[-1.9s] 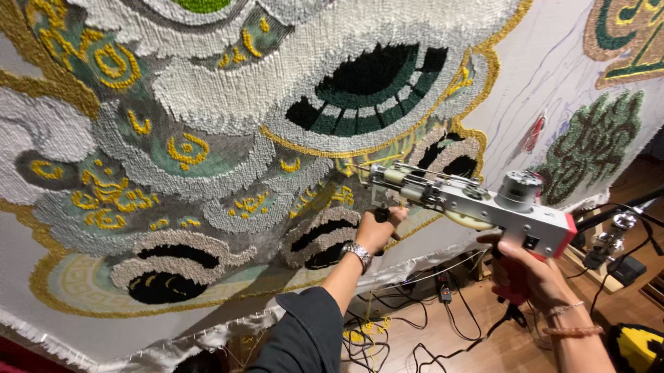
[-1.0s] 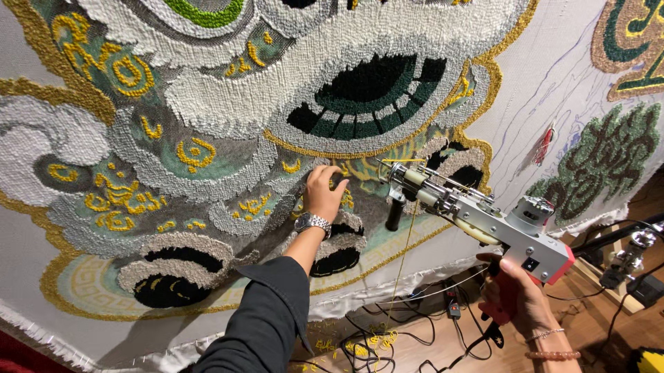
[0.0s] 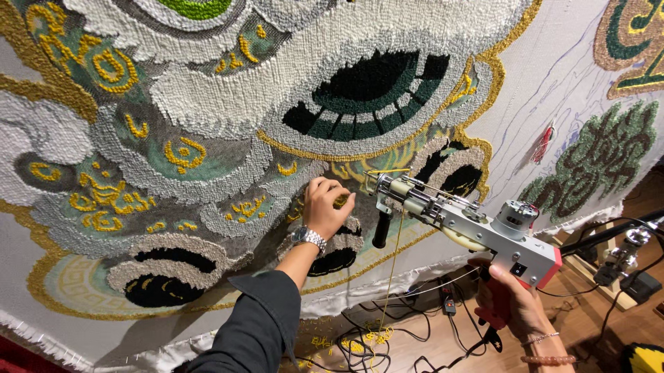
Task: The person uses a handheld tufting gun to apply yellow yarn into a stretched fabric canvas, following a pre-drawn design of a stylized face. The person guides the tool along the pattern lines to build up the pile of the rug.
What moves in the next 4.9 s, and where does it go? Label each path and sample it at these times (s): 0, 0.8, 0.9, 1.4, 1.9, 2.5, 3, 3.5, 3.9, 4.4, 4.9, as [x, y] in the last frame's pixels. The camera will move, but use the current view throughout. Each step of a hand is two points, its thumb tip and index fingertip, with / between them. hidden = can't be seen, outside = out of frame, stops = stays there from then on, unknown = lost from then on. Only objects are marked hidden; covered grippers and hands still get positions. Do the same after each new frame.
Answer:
silver and red tufting gun: [472, 227] [458, 230] [457, 229] [455, 226] [453, 223] [443, 215] [412, 211] [402, 213] [401, 214] [401, 213] [396, 207]
left hand: [352, 196]/[346, 196] [393, 228]/[389, 220] [393, 226]/[391, 224] [388, 230]/[384, 233] [387, 230]/[381, 233] [384, 222]/[376, 224] [350, 212]/[343, 216] [337, 212]/[345, 210] [335, 209]/[345, 209] [330, 205]/[344, 207] [333, 208]/[334, 205]
right hand: [494, 268]/[478, 266] [481, 268]/[465, 268] [481, 268]/[465, 267] [480, 264]/[464, 265] [477, 262]/[462, 261] [463, 254]/[455, 258] [421, 252]/[428, 234] [421, 257]/[441, 253] [420, 256]/[439, 251] [426, 256]/[437, 245] [407, 250]/[429, 247]

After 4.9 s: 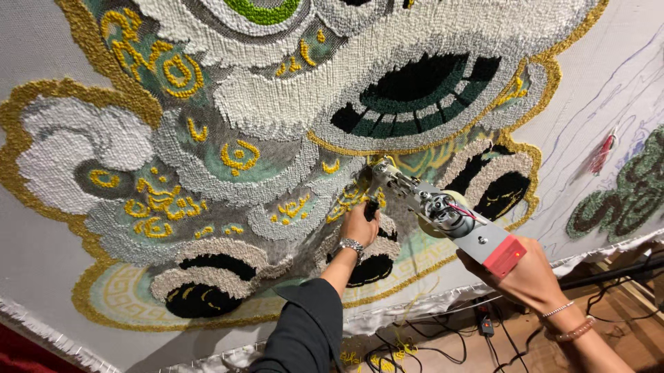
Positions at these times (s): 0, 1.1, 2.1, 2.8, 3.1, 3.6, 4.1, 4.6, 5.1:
silver and red tufting gun: [446, 212] [448, 211] [448, 215] [450, 211] [451, 210] [454, 214] [494, 222] [532, 227] [533, 228]
left hand: [375, 212]/[375, 210] [378, 210]/[373, 209] [374, 210]/[370, 205] [374, 209]/[371, 204] [375, 208]/[372, 204] [375, 211]/[371, 209] [421, 227]/[424, 221] [444, 231]/[441, 237] [398, 192]/[381, 190]
right hand: [464, 256]/[487, 254] [462, 260]/[469, 237] [486, 260]/[490, 231] [463, 257]/[471, 240] [461, 258]/[469, 244] [461, 264]/[469, 247] [525, 269]/[521, 262] [566, 273]/[539, 268] [563, 274]/[533, 266]

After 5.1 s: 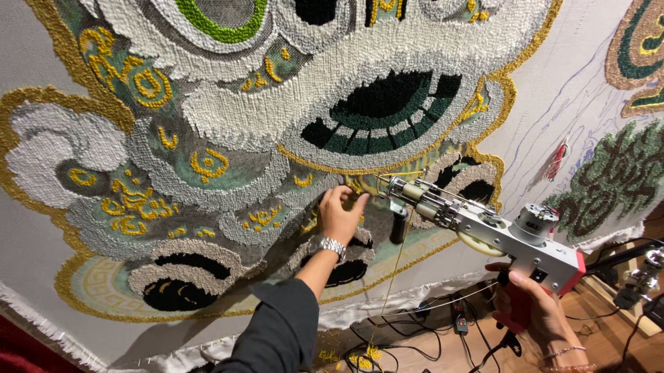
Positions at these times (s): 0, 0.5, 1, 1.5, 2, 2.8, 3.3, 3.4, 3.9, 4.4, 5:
silver and red tufting gun: [490, 230] [494, 232] [485, 229] [470, 228] [470, 228] [473, 227] [470, 226] [470, 226] [464, 225] [437, 217] [421, 214]
left hand: [366, 195]/[350, 193] [359, 189]/[356, 192] [347, 177]/[344, 182] [352, 206]/[343, 187] [395, 228]/[398, 230] [387, 242]/[395, 243] [395, 235]/[391, 244] [396, 236]/[390, 245] [392, 234]/[388, 242] [376, 220]/[370, 227] [360, 204]/[351, 217]
right hand: [513, 274]/[489, 267] [514, 274]/[491, 268] [508, 272]/[488, 268] [495, 271]/[485, 272] [498, 267]/[468, 267] [499, 266]/[469, 266] [498, 265]/[468, 266] [496, 265]/[467, 267] [490, 262]/[463, 266] [449, 260]/[446, 266] [421, 254]/[422, 267]

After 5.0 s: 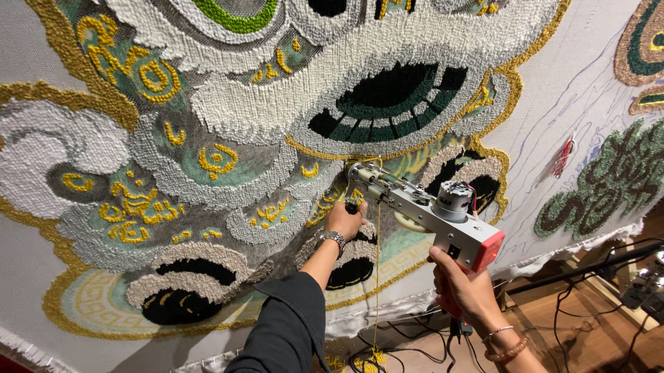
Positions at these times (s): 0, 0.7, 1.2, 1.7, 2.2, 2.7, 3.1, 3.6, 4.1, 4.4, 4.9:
silver and red tufting gun: [431, 212] [423, 211] [429, 212] [434, 212] [486, 220] [511, 229] [506, 235] [494, 235] [502, 237] [500, 236] [493, 233]
left hand: [366, 204]/[357, 217] [367, 198]/[364, 216] [367, 197]/[363, 215] [372, 200]/[366, 211] [410, 222]/[407, 225] [404, 214]/[384, 197] [362, 191]/[348, 162] [377, 205]/[355, 178] [420, 247]/[417, 245] [426, 243]/[427, 242] [419, 248]/[414, 251]
right hand: [435, 253]/[436, 265] [426, 254]/[433, 269] [430, 255]/[436, 273] [440, 252]/[444, 265] [518, 258]/[483, 260] [539, 275]/[505, 271] [536, 281]/[510, 280] [527, 272]/[515, 280] [540, 276]/[523, 282] [535, 272]/[518, 280] [528, 267]/[500, 276]

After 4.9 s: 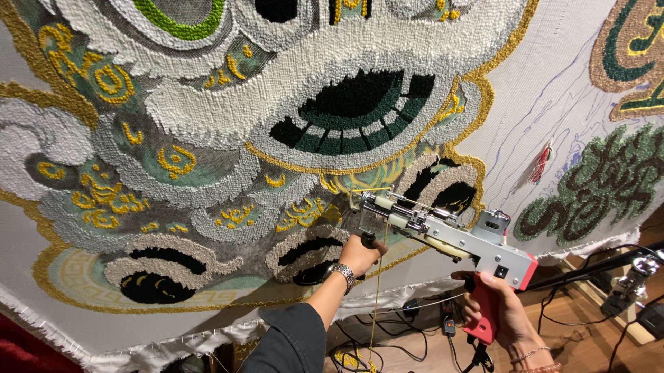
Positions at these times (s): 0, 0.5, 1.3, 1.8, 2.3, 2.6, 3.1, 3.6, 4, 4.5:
silver and red tufting gun: [456, 237] [450, 236] [406, 219] [392, 222] [391, 220] stops
left hand: [385, 249]/[381, 251] [380, 247]/[376, 253] [344, 221]/[336, 234] [334, 218]/[329, 221] [331, 216]/[327, 212] [330, 216]/[325, 214] [326, 213]/[325, 214] stops
right hand: [485, 275]/[459, 281] [479, 271]/[449, 276] [414, 262]/[423, 243] [405, 269]/[423, 264] [398, 265]/[417, 265] [399, 268]/[414, 266] [395, 268]/[413, 262] [392, 265]/[401, 255] [388, 262]/[397, 235] [387, 263]/[397, 242]

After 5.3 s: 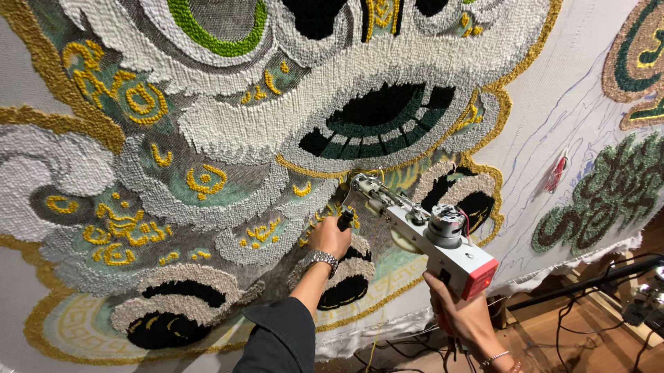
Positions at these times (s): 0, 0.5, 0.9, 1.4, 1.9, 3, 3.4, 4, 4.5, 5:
silver and red tufting gun: [427, 232] [434, 234] [465, 235] [504, 244] [505, 260] [500, 264] [504, 262] [494, 257] [488, 253] [482, 248]
left hand: [349, 228]/[342, 231] [353, 228]/[348, 228] [392, 239]/[389, 229] [421, 247]/[418, 251] [423, 265]/[425, 266] [380, 222]/[374, 203] [430, 265]/[415, 243] [420, 267]/[414, 274] [414, 266]/[406, 273] [413, 264]/[407, 266]
right hand: [428, 276]/[435, 293] [437, 275]/[440, 292] [495, 275]/[474, 286] [542, 294]/[521, 297] [541, 301]/[517, 307] [534, 306]/[516, 315] [543, 305]/[511, 310] [535, 298]/[500, 303] [528, 295]/[495, 301] [517, 288]/[491, 295]

